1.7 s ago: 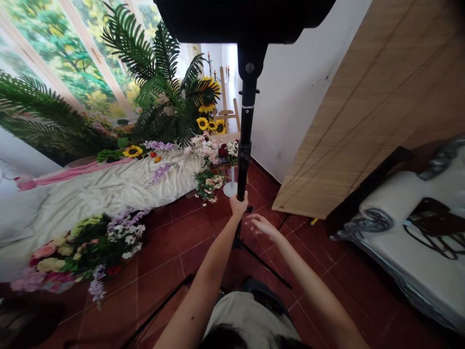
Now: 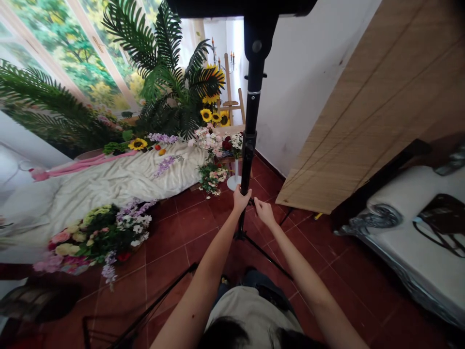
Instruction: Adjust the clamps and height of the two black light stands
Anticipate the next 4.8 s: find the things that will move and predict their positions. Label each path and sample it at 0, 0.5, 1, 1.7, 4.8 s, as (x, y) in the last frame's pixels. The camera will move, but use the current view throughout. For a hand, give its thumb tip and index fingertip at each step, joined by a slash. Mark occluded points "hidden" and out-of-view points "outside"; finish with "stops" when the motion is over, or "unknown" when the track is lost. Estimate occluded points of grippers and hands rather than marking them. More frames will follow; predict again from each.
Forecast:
black light stand with boxy ZHEYU LED light: (248, 144) (249, 145) (245, 150) (247, 192) hidden
left hand: (251, 190)/(247, 187) (252, 190)/(247, 188) (253, 193)/(248, 192) (154, 326)/(159, 327) outside
right hand: (256, 199)/(255, 211) (258, 199)/(258, 213) (259, 199)/(259, 211) (241, 222)/(239, 229) outside

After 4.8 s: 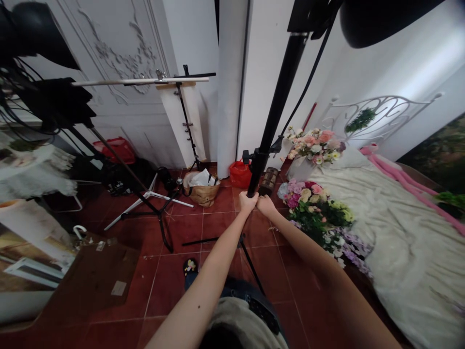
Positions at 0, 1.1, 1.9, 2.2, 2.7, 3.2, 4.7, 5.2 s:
black light stand with dome reflector lamp: (259, 158) (259, 161) (267, 157) (264, 162) (265, 149) (254, 184) (253, 196) (252, 196)
left hand: (257, 193)/(254, 199) (257, 193)/(254, 200) (258, 194)/(254, 200) (257, 197)/(255, 200) (257, 210)/(253, 206) stops
right hand: (257, 204)/(255, 204) (258, 207)/(256, 202) (246, 161)/(251, 154) (244, 171)/(250, 168) (248, 157)/(254, 158) (243, 189)/(246, 187) (263, 203)/(261, 199) (268, 208)/(269, 200)

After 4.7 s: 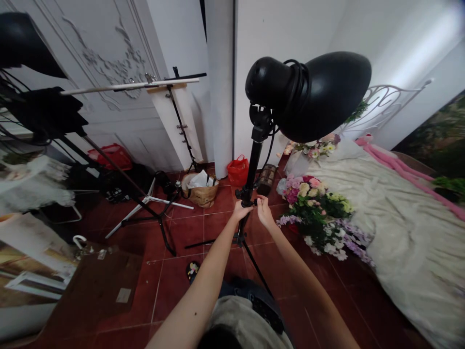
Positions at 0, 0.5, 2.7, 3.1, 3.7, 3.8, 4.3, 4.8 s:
left hand: (254, 208)/(251, 206) (254, 208)/(251, 206) (248, 240)/(248, 238) (262, 332)/(260, 332) outside outside unknown
right hand: (259, 200)/(258, 196) (265, 205)/(265, 197) (265, 256)/(261, 253) outside unknown

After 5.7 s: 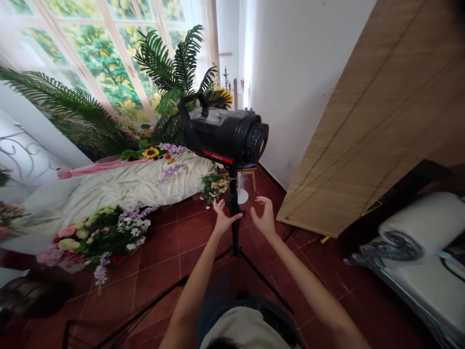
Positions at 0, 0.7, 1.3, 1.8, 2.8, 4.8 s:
black light stand with boxy ZHEYU LED light: (233, 197) (232, 194) (231, 190) (231, 188) (233, 157) (232, 198)
left hand: (238, 214)/(218, 199) (178, 214)/(199, 201) (167, 213)/(191, 200) (227, 208)/(225, 203) (240, 195)/(237, 203) unknown
right hand: (255, 210)/(258, 202) (223, 202)/(234, 189) (222, 195)/(228, 189) (223, 195)/(231, 185) (221, 161)/(225, 150) (242, 211)/(242, 219)

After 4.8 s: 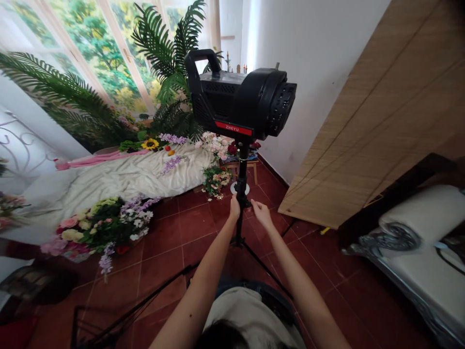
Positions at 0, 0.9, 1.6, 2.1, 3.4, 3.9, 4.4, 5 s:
black light stand with boxy ZHEYU LED light: (241, 188) (244, 187) (192, 250) hidden hidden hidden hidden hidden
black light stand with dome reflector lamp: (120, 325) (120, 325) (120, 325) (120, 325) outside outside outside outside
right hand: (251, 201)/(250, 209) (252, 200)/(252, 210) (58, 336)/(74, 302) unknown

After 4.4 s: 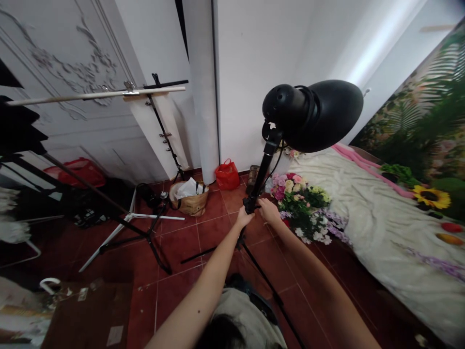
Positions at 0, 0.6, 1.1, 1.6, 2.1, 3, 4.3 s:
black light stand with dome reflector lamp: (251, 201) (252, 200) (254, 198) (270, 163) (276, 144) (271, 154) (267, 154)
left hand: (255, 215)/(254, 211) (257, 210)/(254, 206) (257, 213)/(253, 207) (254, 214)/(254, 209) (260, 197)/(258, 200) (258, 198)/(256, 204) (259, 198)/(257, 204)
right hand: (261, 210)/(256, 204) (244, 206)/(256, 194) (247, 198)/(250, 192) (254, 166)/(258, 158) (259, 144)/(263, 131) (262, 213)/(261, 205) (259, 200)/(258, 195)

